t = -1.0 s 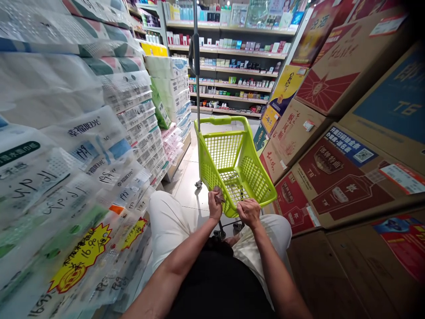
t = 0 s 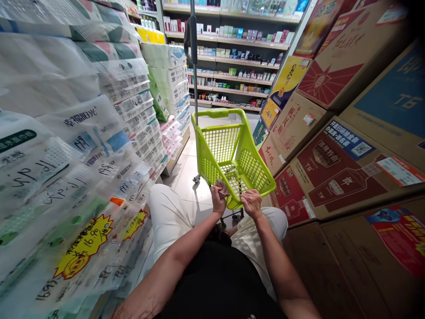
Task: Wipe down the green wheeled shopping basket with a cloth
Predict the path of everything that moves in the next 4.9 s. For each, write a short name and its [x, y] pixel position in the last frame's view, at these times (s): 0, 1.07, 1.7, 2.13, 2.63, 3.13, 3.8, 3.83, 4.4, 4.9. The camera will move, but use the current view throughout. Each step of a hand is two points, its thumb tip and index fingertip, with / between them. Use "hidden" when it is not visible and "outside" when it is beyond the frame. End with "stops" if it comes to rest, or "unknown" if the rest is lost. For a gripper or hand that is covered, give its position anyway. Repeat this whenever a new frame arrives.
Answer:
small pinkish-grey cloth: [221, 188] [212, 179] [207, 164] [205, 164] [202, 164] [196, 169] [182, 147] [182, 149] [192, 151] [196, 148]
left hand: [224, 195]/[223, 193] [213, 182]/[211, 179] [209, 172]/[207, 168] [207, 170]/[204, 167] [205, 169]/[202, 166] [196, 164]/[194, 165] [183, 156]/[179, 148] [184, 157]/[180, 149] [193, 156]/[189, 147] [200, 157]/[204, 150]
right hand: [242, 198]/[243, 206] [236, 187]/[237, 191] [232, 183]/[234, 186] [234, 183]/[237, 187] [234, 184]/[237, 187] [235, 185]/[238, 187] [238, 186]/[241, 188] [238, 186]/[241, 188] [238, 186]/[242, 188] [243, 183]/[241, 188]

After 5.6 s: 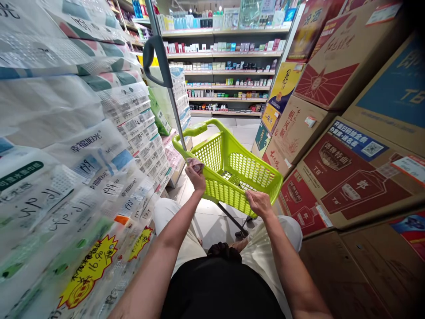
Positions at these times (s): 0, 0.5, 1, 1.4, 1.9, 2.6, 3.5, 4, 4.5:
small pinkish-grey cloth: [196, 166] [202, 172] [198, 169] [219, 182] [218, 173] [216, 170] [204, 188] hidden hidden
left hand: [198, 174]/[194, 163] [200, 177]/[204, 167] [200, 179]/[203, 167] [218, 194]/[225, 183] [220, 180]/[224, 173] [211, 172]/[218, 165] [206, 186]/[202, 181] unknown
right hand: [246, 193]/[247, 200] [246, 193]/[247, 200] [252, 191]/[248, 196] [253, 193]/[249, 197] [259, 190]/[252, 197] [237, 181]/[236, 184] [244, 183]/[248, 187] stops

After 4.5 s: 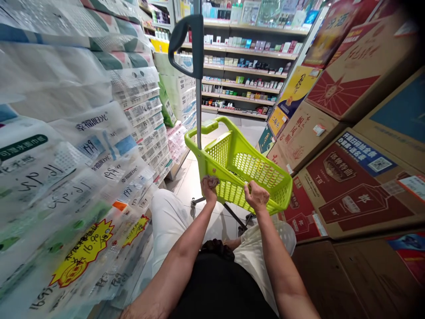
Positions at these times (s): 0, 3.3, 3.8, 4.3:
small pinkish-grey cloth: hidden [218, 189] [209, 184] [200, 180]

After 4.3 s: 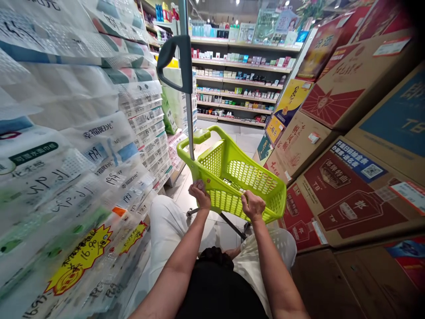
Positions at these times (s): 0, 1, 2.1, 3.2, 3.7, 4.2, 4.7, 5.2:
small pinkish-grey cloth: [200, 185] [177, 151] [197, 154] [207, 201] [208, 200] [205, 193] [206, 188] [208, 185]
left hand: [203, 186]/[198, 182] [181, 160]/[186, 155] [204, 161]/[204, 148] [213, 200]/[214, 197] [212, 201]/[213, 199] [209, 192]/[202, 186] [211, 192]/[205, 185] [211, 193]/[208, 185]
right hand: [243, 195]/[244, 198] [227, 187]/[231, 192] [234, 186]/[236, 191] [239, 187]/[241, 192] stops

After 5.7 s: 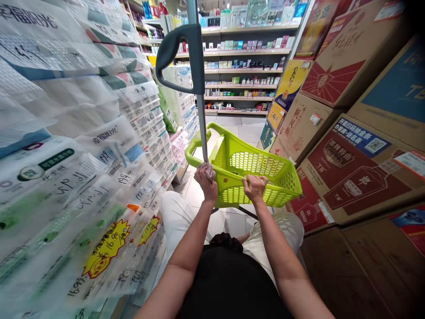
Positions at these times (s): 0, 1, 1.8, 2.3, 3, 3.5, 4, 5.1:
small pinkish-grey cloth: [208, 171] [202, 161] [201, 157] [207, 168] [217, 185] [213, 176] [218, 178] [211, 161]
left hand: [212, 179]/[210, 169] [205, 165]/[210, 161] [204, 161]/[210, 159] unknown
right hand: [243, 179]/[246, 184] [225, 169]/[224, 172] [235, 171]/[235, 174] [238, 173]/[237, 175] [245, 174]/[243, 178] [252, 169]/[254, 177] [247, 185]/[239, 183] [254, 181]/[247, 186]

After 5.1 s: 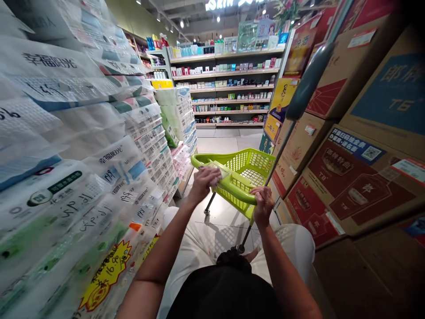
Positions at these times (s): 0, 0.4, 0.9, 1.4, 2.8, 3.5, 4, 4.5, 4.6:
green wheeled shopping basket: [239, 179] [242, 176] [243, 176] [244, 176] [232, 175] [235, 178] [233, 184] stops
small pinkish-grey cloth: [213, 174] [211, 167] [213, 172] [217, 186] [204, 169] [205, 159] [206, 156] [212, 150] [217, 149]
left hand: [209, 176]/[218, 169] [211, 172]/[220, 166] [214, 176]/[221, 171] [215, 191]/[220, 179] [201, 173]/[203, 163] [202, 160]/[201, 158] [202, 159]/[202, 156] [210, 152]/[210, 149] [214, 150]/[214, 148]
right hand: [257, 193]/[251, 198] [260, 193]/[253, 198] [253, 194]/[252, 186] [255, 182]/[246, 181] [234, 191]/[241, 192] [228, 191]/[229, 192] [245, 163]/[250, 168] stops

